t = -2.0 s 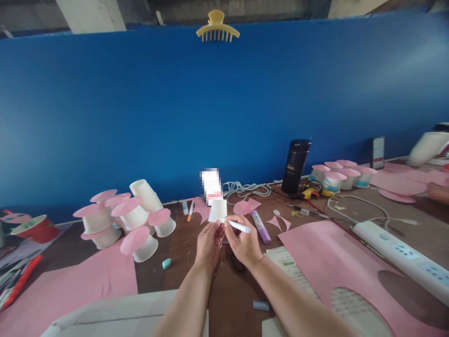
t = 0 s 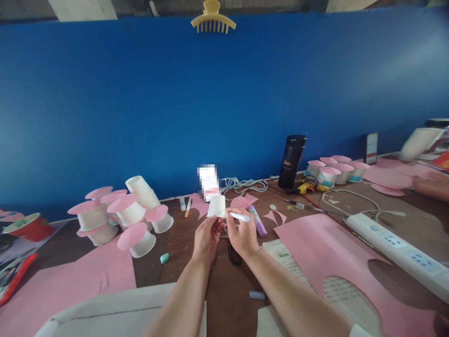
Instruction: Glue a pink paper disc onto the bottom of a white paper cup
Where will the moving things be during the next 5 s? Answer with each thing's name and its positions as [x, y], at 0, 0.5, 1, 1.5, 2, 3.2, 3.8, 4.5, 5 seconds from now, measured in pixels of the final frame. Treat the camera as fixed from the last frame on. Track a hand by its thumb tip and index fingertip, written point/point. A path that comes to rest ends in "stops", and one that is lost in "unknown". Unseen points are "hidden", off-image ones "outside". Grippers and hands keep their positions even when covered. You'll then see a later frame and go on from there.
white and lavender marker pen: [239, 216] [246, 213] [241, 213] [236, 226] [236, 222] [241, 216] stops
left hand: [216, 216]/[216, 218] [213, 216]/[213, 216] [226, 218]/[228, 217] [220, 217]/[221, 216] [221, 216]/[221, 217] [219, 216]/[219, 217] [219, 216]/[220, 218] [216, 216]/[216, 217] [214, 217]/[214, 216]
right hand: [229, 214]/[226, 213] [238, 206]/[238, 201] [230, 208]/[235, 203] [226, 219]/[220, 216] [226, 217]/[224, 216] [230, 212]/[227, 212] stops

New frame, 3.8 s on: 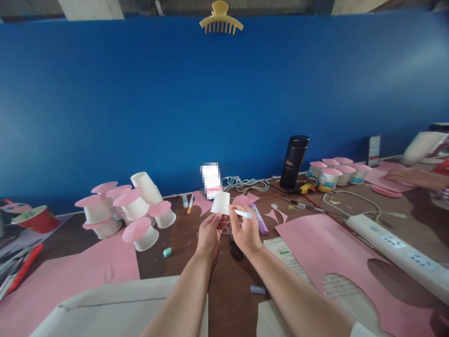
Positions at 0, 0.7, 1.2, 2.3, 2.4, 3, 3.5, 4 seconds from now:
left hand: [222, 213]/[223, 214] [219, 213]/[218, 214] [217, 214]/[217, 213] [214, 214]/[215, 213] stops

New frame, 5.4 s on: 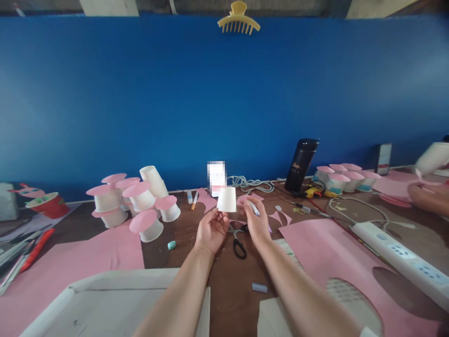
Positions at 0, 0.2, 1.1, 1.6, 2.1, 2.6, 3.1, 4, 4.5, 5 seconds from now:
white and lavender marker pen: [253, 208] [251, 210] [243, 216] stops
right hand: [245, 200]/[247, 198] [240, 204]/[239, 200] [233, 213]/[230, 206] stops

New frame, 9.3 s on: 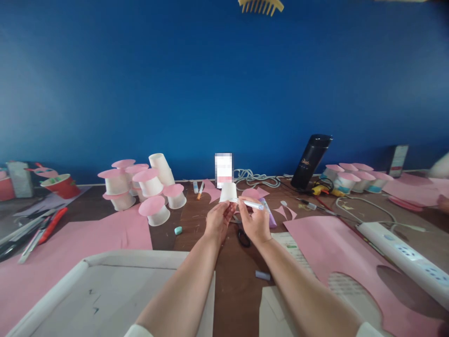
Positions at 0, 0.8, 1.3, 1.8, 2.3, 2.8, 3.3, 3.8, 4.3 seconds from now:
right hand: [241, 202]/[239, 199] [241, 202]/[238, 199] [243, 201]/[241, 196] [243, 197]/[244, 196] [246, 196]/[249, 196] [253, 195]/[250, 188] [244, 201]/[242, 198] stops

